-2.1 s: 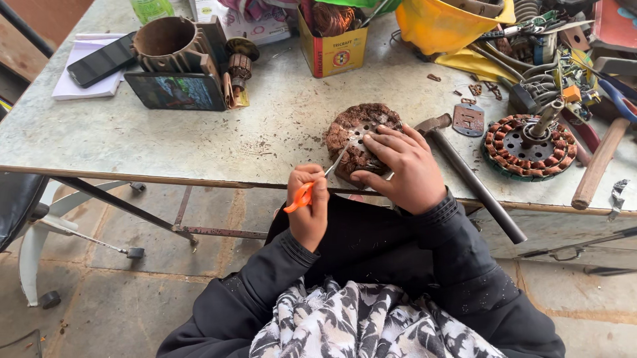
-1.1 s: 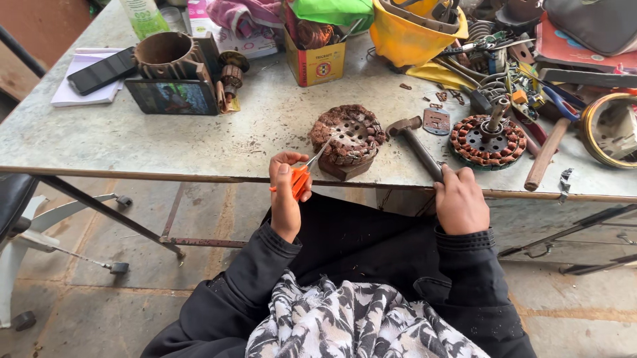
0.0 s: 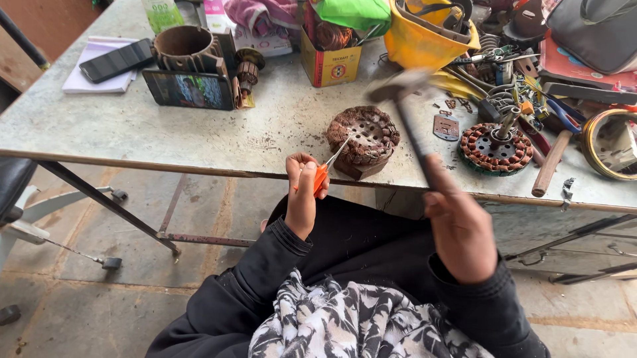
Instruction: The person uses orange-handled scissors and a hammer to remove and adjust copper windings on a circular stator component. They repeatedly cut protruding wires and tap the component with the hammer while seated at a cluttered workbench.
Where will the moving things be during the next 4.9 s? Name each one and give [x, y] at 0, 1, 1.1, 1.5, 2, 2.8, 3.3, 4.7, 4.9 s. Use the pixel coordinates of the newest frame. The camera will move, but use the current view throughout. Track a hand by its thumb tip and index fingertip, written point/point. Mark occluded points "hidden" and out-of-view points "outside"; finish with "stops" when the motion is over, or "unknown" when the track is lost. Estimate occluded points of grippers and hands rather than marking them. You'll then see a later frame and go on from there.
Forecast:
orange-handled scissors: [324, 170] [322, 178] [319, 178] [309, 103] [294, 98] [299, 102] [361, 218] [412, 259] [392, 264]
claw hammer with dark metal handle: [416, 144] [418, 137] [391, 153] [377, 161] [432, 164] [432, 159] [443, 189] stops
worn round stator with frayed copper windings: [362, 135] [362, 135] [362, 135] [362, 135] [362, 135] [362, 135] [362, 135] [335, 152] [338, 152]
left hand: [310, 164]/[312, 163] [332, 182]/[314, 163] [321, 180]/[309, 162] [317, 172]/[288, 143] [298, 116]/[298, 89] [306, 115]/[293, 93] [352, 237]/[360, 226] [341, 179]/[342, 126] [349, 179]/[342, 131]
right hand: [433, 200]/[437, 161] [429, 201]/[431, 163] [407, 201]/[404, 163] [397, 210]/[390, 174] [440, 197]/[444, 168] [432, 196]/[436, 177] [402, 225]/[361, 222] [392, 275]/[372, 232] [372, 276]/[359, 241]

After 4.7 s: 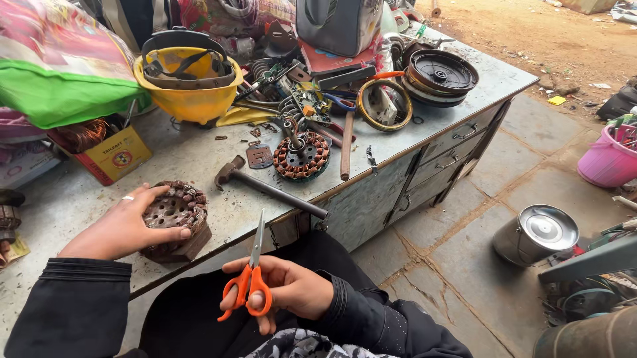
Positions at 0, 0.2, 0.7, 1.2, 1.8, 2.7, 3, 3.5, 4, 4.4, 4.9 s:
orange-handled scissors: [252, 274] [239, 290] [237, 300] [222, 281] [213, 290] [207, 281] [208, 277] [205, 269] [207, 268] [209, 263] [192, 278]
worn round stator with frayed copper windings: [174, 214] [172, 214] [190, 216] [201, 210] [201, 211] [195, 216] [194, 215] [194, 213] [193, 213] [197, 212] [202, 207]
left hand: [187, 236]/[165, 186] [190, 232]/[163, 193] [181, 188]/[147, 176] [175, 194]/[177, 178] [174, 197]/[180, 183] [162, 199]/[174, 187] [161, 199]/[172, 189] [158, 198]/[168, 187] [158, 197]/[168, 186] [159, 195]/[171, 185] [161, 192]/[176, 183]
right hand: [256, 296]/[227, 269] [243, 309]/[220, 285] [248, 306]/[239, 303] [240, 277]/[230, 290] [223, 290]/[223, 293] [213, 305]/[224, 275] [223, 284]/[218, 286] [220, 275]/[214, 279] [216, 280]/[217, 272] [218, 270]/[218, 268] [207, 293]/[204, 273]

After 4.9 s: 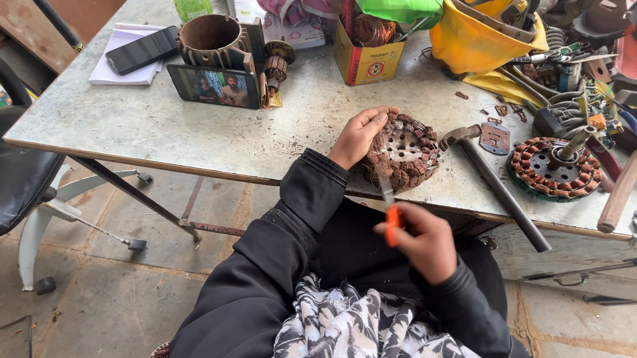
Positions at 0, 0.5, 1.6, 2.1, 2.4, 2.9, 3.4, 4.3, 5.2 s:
orange-handled scissors: [390, 211] [402, 231] [413, 233] [407, 227] [402, 223] [398, 218] [400, 214] [434, 234] [460, 219]
right hand: [383, 228]/[385, 209] [395, 249]/[406, 223] [409, 255]/[416, 213] [406, 243]/[409, 202] [393, 242]/[407, 200] [393, 234]/[406, 198] [394, 229]/[393, 211] [435, 256]/[433, 213] [460, 240]/[449, 197]

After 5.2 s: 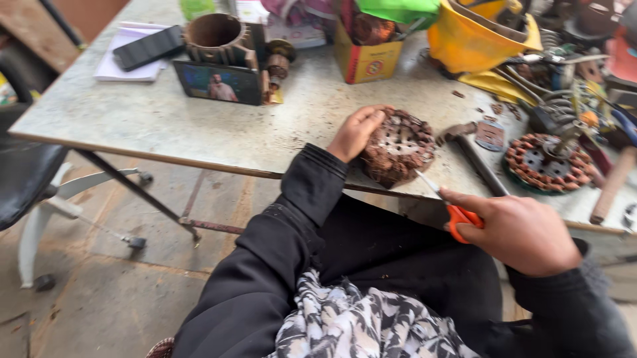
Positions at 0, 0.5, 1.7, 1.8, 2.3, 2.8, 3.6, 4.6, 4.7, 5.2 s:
orange-handled scissors: [450, 207] [430, 209] [456, 226] [455, 227] [452, 233] [455, 237] [454, 239] [446, 240] stops
left hand: [383, 111]/[395, 109] [384, 116]/[394, 112] [399, 106]/[413, 107] [408, 103]/[421, 106] [392, 73]/[398, 80] [383, 77]/[370, 95] [382, 146]/[365, 119] [381, 151]/[359, 118] [381, 159]/[357, 117] [387, 175]/[367, 110]
right hand: [450, 228]/[439, 186] [431, 225]/[428, 189] [459, 250]/[460, 208] [458, 252]/[461, 209] [450, 254]/[454, 212] [456, 258]/[459, 215] [453, 263]/[457, 220] [436, 262]/[448, 218] [436, 261]/[445, 219] [464, 255]/[429, 251]

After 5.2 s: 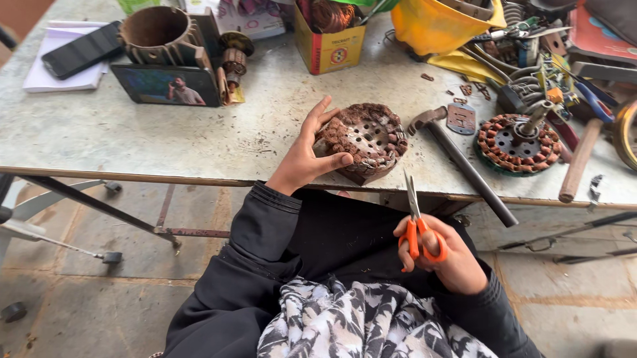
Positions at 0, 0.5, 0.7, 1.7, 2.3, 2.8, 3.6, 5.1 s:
orange-handled scissors: [416, 223] [410, 210] [409, 209] [397, 210] [405, 204] [395, 200] [384, 197] [457, 119]
worn round stator with frayed copper windings: [365, 136] [366, 138] [365, 138] [362, 140] stops
left hand: [350, 162]/[326, 96] [359, 175]/[336, 107] [360, 178]/[336, 109] [379, 109]/[371, 110] [379, 113]/[365, 107] [376, 117]/[367, 106] [365, 115]/[369, 104] [358, 113]/[359, 103]
right hand: [429, 234]/[398, 233] [426, 206]/[404, 225] [424, 207]/[407, 227] [398, 212]/[392, 225] [405, 208]/[391, 227] [398, 200]/[388, 226] [402, 227]/[398, 234] [450, 118]/[463, 113]

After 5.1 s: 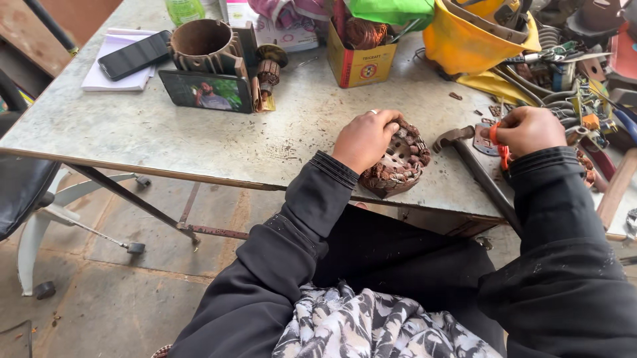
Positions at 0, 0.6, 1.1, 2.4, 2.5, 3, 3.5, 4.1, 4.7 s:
orange-handled scissors: [498, 137] [484, 132] [491, 138] [491, 138] [491, 138] [491, 138] [491, 138] [481, 137] [485, 137]
claw hammer with dark metal handle: [487, 183] [487, 183] [480, 165] [583, 152] [466, 197] [493, 174] [504, 186] [463, 177] [463, 177]
left hand: [395, 125]/[396, 115] [392, 126]/[395, 117] [405, 130]/[393, 118] [406, 136]/[390, 116] stops
right hand: [487, 135]/[501, 131] [467, 153]/[480, 144] [474, 174]/[476, 157] [529, 183]/[528, 164] [473, 205]/[464, 190] [501, 202]/[487, 164] [491, 203]/[499, 162] [479, 143]/[491, 145] [481, 139]/[494, 127]

